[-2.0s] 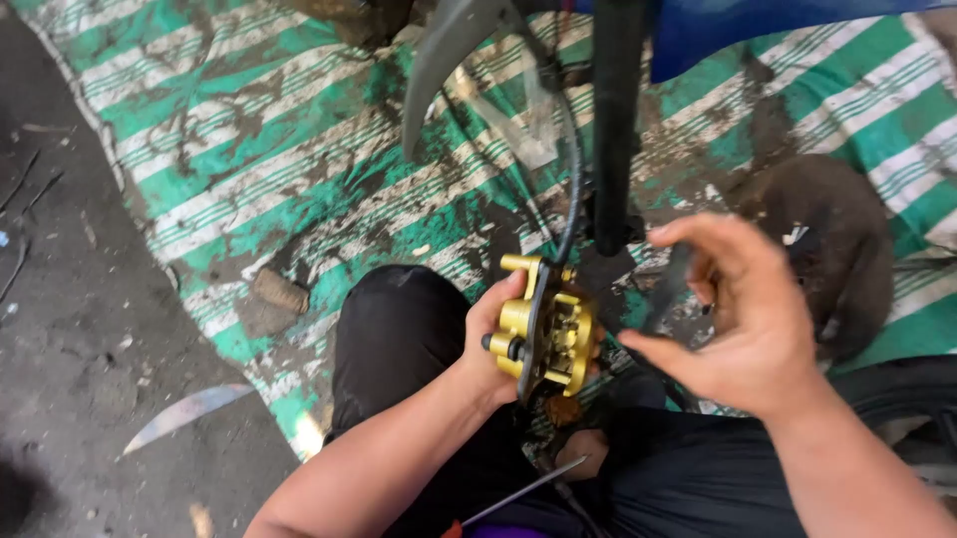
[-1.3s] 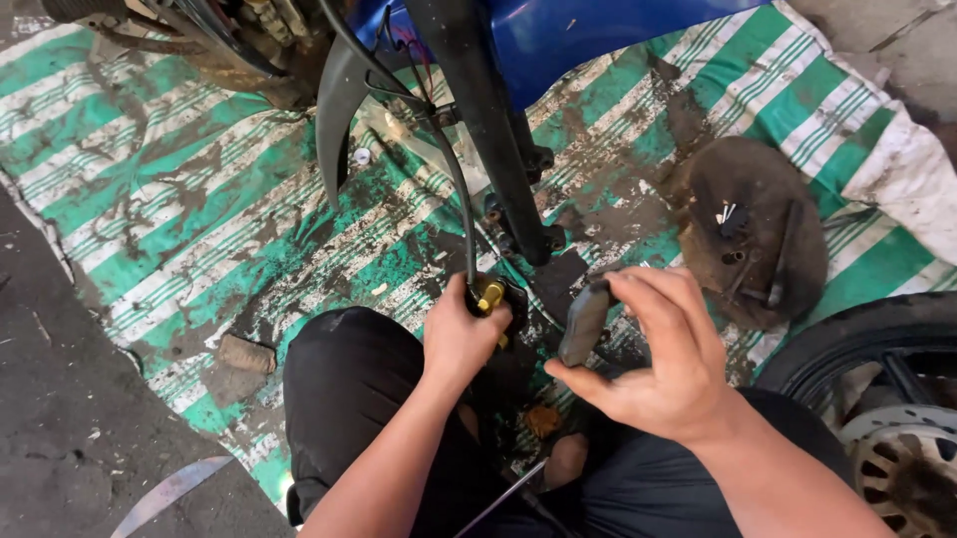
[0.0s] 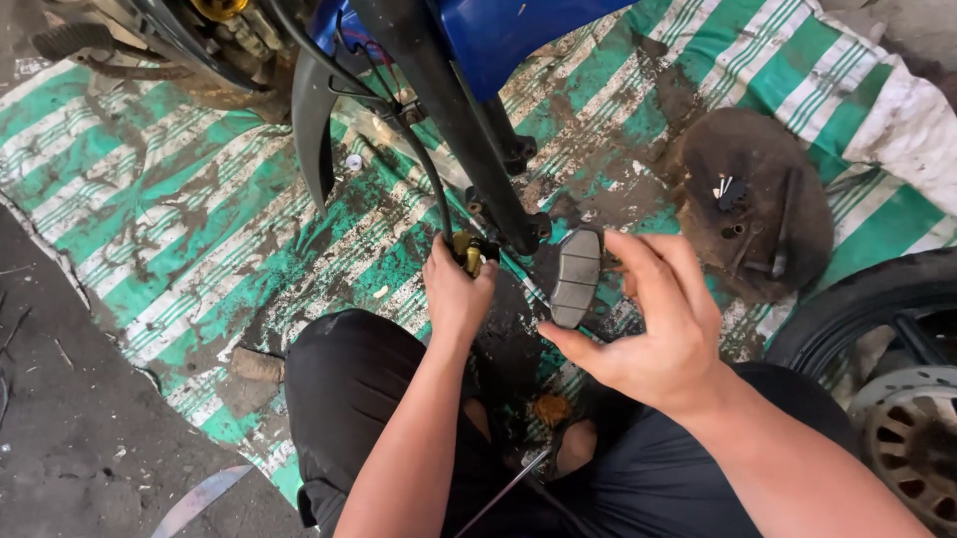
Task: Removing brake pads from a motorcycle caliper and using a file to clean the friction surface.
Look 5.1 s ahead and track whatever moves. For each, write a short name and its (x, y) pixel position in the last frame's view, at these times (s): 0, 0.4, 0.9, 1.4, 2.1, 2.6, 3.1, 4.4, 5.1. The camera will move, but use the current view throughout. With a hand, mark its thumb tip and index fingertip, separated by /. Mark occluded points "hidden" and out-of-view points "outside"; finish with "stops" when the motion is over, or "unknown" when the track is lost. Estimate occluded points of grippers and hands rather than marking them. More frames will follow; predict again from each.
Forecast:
gold brake caliper: (471, 254) (457, 254) (413, 193) stops
left hand: (490, 265)/(438, 238) (489, 254)/(475, 227) (545, 295)/(569, 242) (542, 299)/(567, 250) (548, 295)/(563, 260) (545, 283)/(560, 264) (540, 280)/(561, 265) (541, 285)/(558, 268) (548, 284)/(555, 262)
right hand: (552, 320)/(613, 235) (554, 312)/(624, 224) (565, 329)/(617, 235) (562, 328)/(610, 237) (562, 326)/(609, 242) (562, 330)/(605, 243) (561, 338)/(604, 244) (561, 329)/(597, 243) (552, 336)/(592, 235)

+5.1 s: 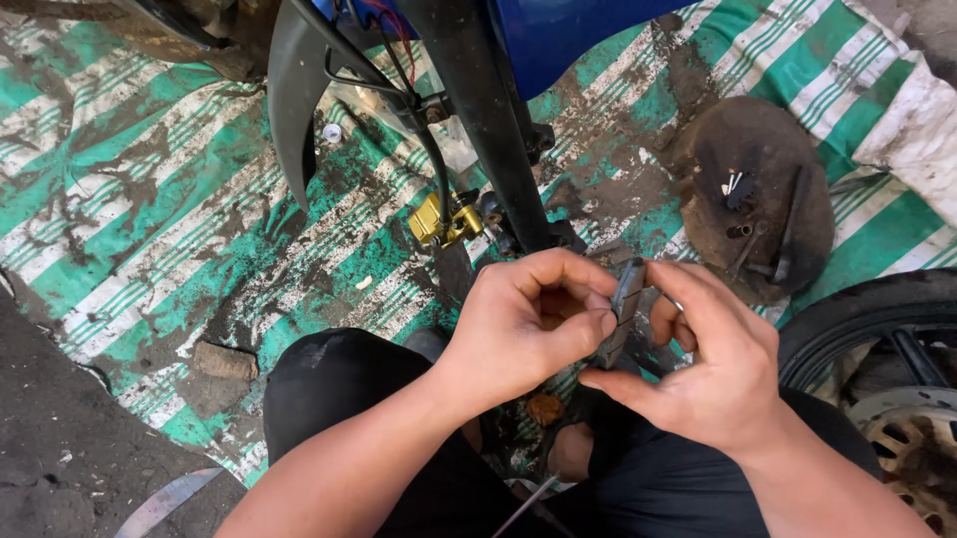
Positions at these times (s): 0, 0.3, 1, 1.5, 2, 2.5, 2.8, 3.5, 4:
gold brake caliper: (446, 221) (446, 221) (446, 221) (477, 311) (602, 532) outside (533, 527) hidden (604, 528)
grooved grey brake pad: (621, 314) (621, 313) (617, 279) (616, 279) (615, 348) (604, 386) (533, 396) hidden hidden
left hand: (600, 325)/(608, 299) (600, 325)/(610, 298) (454, 244)/(417, 175) (452, 257)/(444, 262) (466, 282)/(481, 306) (448, 303)/(517, 312) (457, 289)/(519, 310) (461, 351)/(543, 296) (532, 374)/(527, 306)
right hand: (591, 377)/(650, 267) (595, 374)/(649, 267) (601, 337)/(639, 237) (602, 340)/(636, 236) (602, 420)/(621, 300) (586, 472)/(593, 324) (517, 491)/(524, 342) (520, 439)/(535, 351) (574, 390)/(573, 304)

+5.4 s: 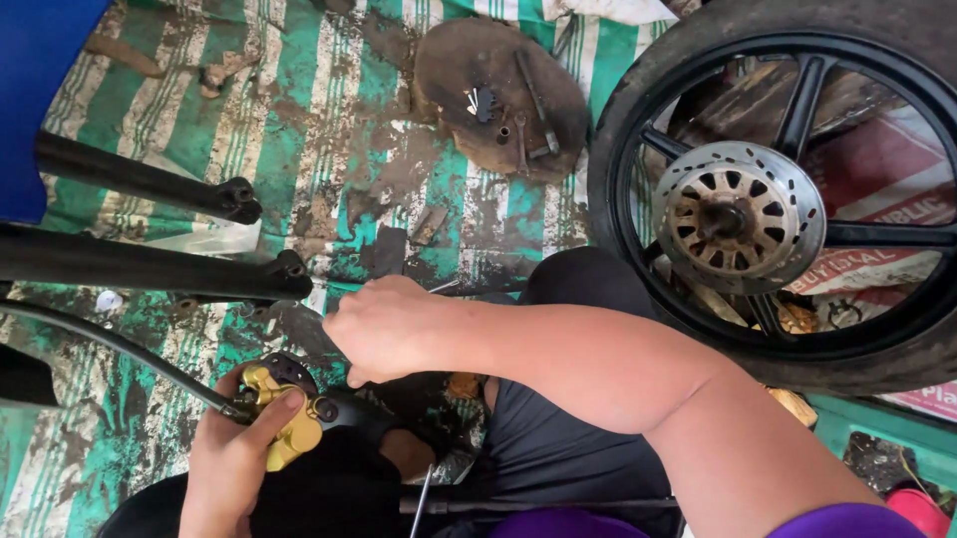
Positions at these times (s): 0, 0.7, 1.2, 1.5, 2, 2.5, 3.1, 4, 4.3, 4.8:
gold brake caliper: (284, 409) (284, 408) (283, 410) (283, 412) (285, 413) (285, 414) (286, 415) (286, 403) (299, 376) (263, 365)
left hand: (290, 398)/(266, 369) (293, 397)/(267, 366) (292, 397)/(271, 367) (292, 399)/(270, 370) (293, 401)/(270, 372) (294, 403)/(268, 371) (296, 403)/(268, 371) (319, 410)/(295, 373) (326, 386)/(299, 353) (282, 395)/(274, 336)
right hand: (363, 381)/(372, 340) (361, 382)/(370, 339) (362, 382)/(369, 339) (361, 385)/(370, 342) (362, 386)/(371, 344) (364, 385)/(370, 343) (364, 387)/(374, 344) (378, 372)/(368, 318) stops

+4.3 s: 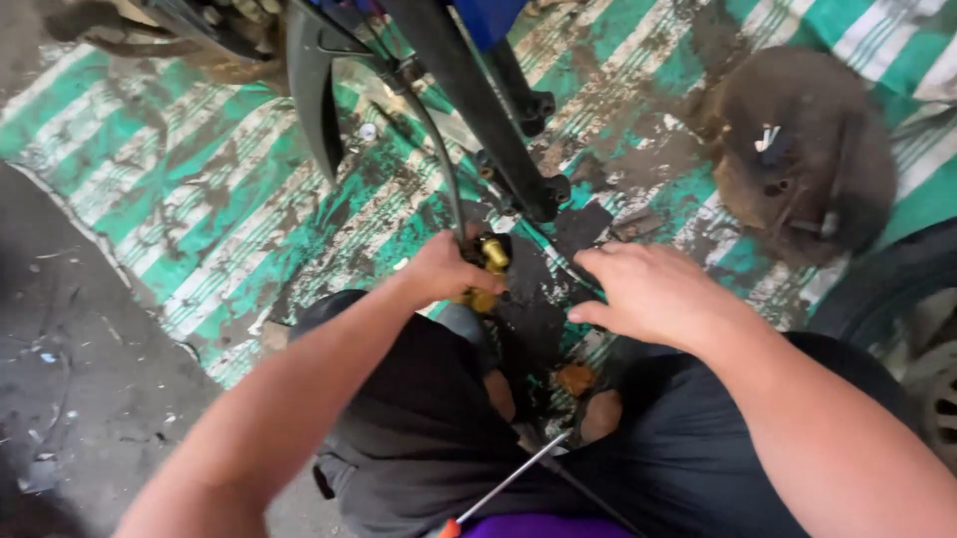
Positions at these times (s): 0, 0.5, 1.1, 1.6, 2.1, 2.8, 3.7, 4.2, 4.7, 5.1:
gold brake caliper: (486, 269) (469, 242) (483, 319) (468, 335) (500, 320) (502, 256) (504, 237) (530, 300) (512, 310) (512, 311)
grooved grey brake pad: hidden hidden hidden hidden (523, 306) (572, 257) (576, 264) (595, 249) (599, 262) (591, 264)
silver hex key: hidden hidden hidden hidden hidden (619, 259) (610, 267) (603, 336) (587, 350) (561, 266)
left hand: (506, 291)/(492, 251) (471, 274)/(487, 224) (429, 286)/(518, 273) (464, 287)/(511, 276) (472, 284)/(514, 279) (506, 265)/(472, 228) (511, 245)/(477, 238) (512, 288)/(519, 243) (480, 288)/(510, 241) (482, 288)/(510, 243)
right hand: (577, 315)/(587, 260) (581, 312)/(589, 263) (536, 409)/(522, 254) (503, 395)/(482, 272) (539, 357)/(518, 249) (566, 315)/(583, 194) (582, 345)/(584, 202) (626, 312)/(565, 191) (623, 270)/(553, 219) (605, 250)/(548, 225)

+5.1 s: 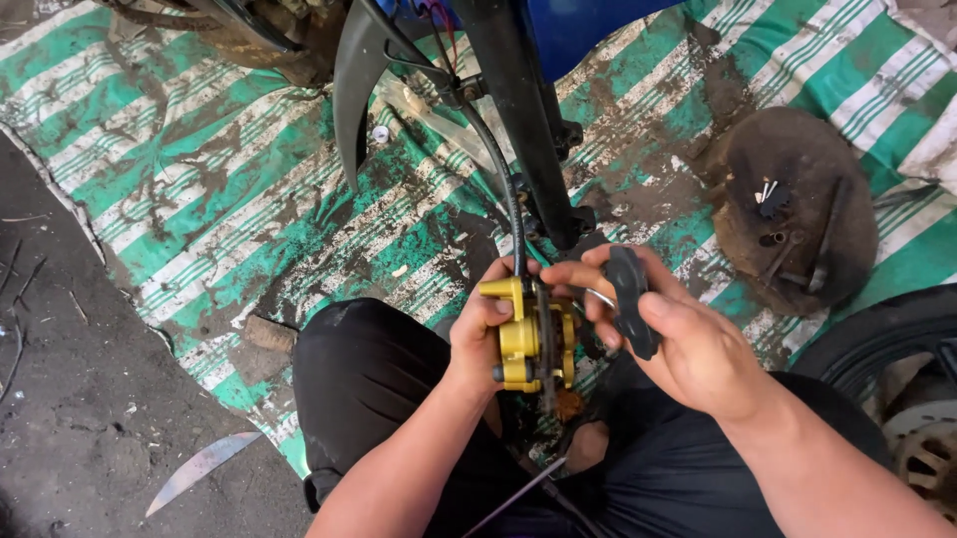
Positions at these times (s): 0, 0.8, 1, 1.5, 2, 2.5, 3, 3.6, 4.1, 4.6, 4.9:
gold brake caliper: (529, 335) (551, 327) (549, 329) (536, 333) (529, 338) (501, 298) (516, 295) (524, 304) (518, 298) (413, 276) (430, 266)
grooved grey brake pad: (631, 300) (593, 328) hidden hidden hidden hidden hidden hidden hidden hidden hidden
silver hex key: (601, 299) hidden hidden hidden hidden hidden hidden hidden (841, 499) (841, 505) (837, 492)
left hand: (503, 309)/(533, 268) (554, 319)/(549, 267) (549, 316)/(549, 268) (519, 339)/(564, 270) (507, 348)/(555, 275) (519, 320)/(516, 259) (540, 311)/(532, 246) (523, 317)/(534, 254) (515, 314)/(524, 251) (436, 253)/(419, 251) (483, 251)/(479, 245)
right hand: (649, 290)/(589, 257) (601, 316)/(588, 312) (591, 337)/(581, 331) (579, 375)/(564, 339) (576, 394)/(558, 375) (605, 347)/(601, 323) (596, 343)/(596, 321) (853, 315)/(894, 264) (826, 419)/(896, 411) (831, 424)/(895, 415) (824, 414)/(890, 400)

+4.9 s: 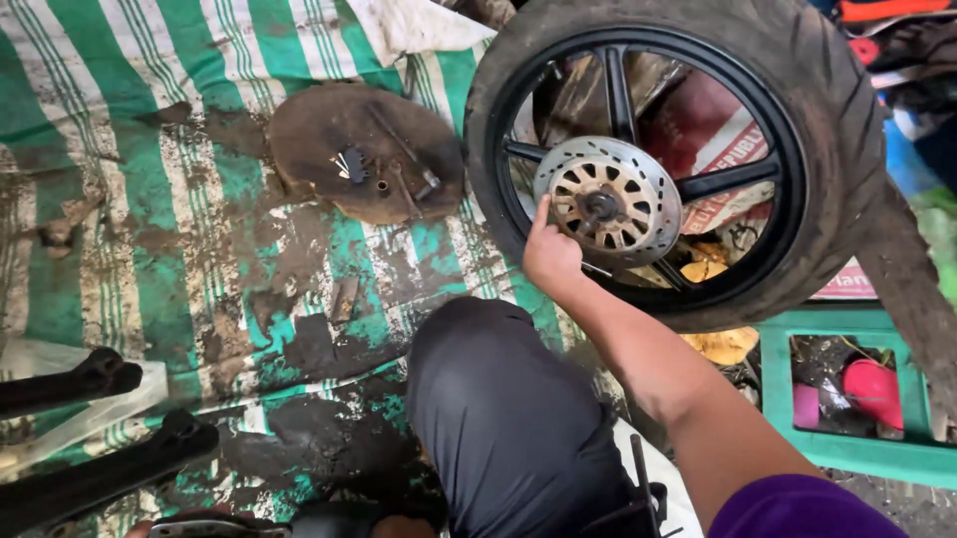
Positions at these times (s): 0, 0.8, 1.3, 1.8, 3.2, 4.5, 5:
gold brake caliper: (217, 531) outside outside outside (198, 508) outside outside
grooved grey brake pad: hidden hidden hidden hidden (187, 505) (196, 532) (209, 518)
silver hex key: (597, 271) hidden hidden hidden (233, 475) (246, 492) (255, 470)
right hand: (542, 238)/(548, 193) (528, 252)/(587, 192) (545, 257)/(581, 225) outside (258, 523)/(122, 466) outside/(147, 466) (302, 524)/(172, 457)

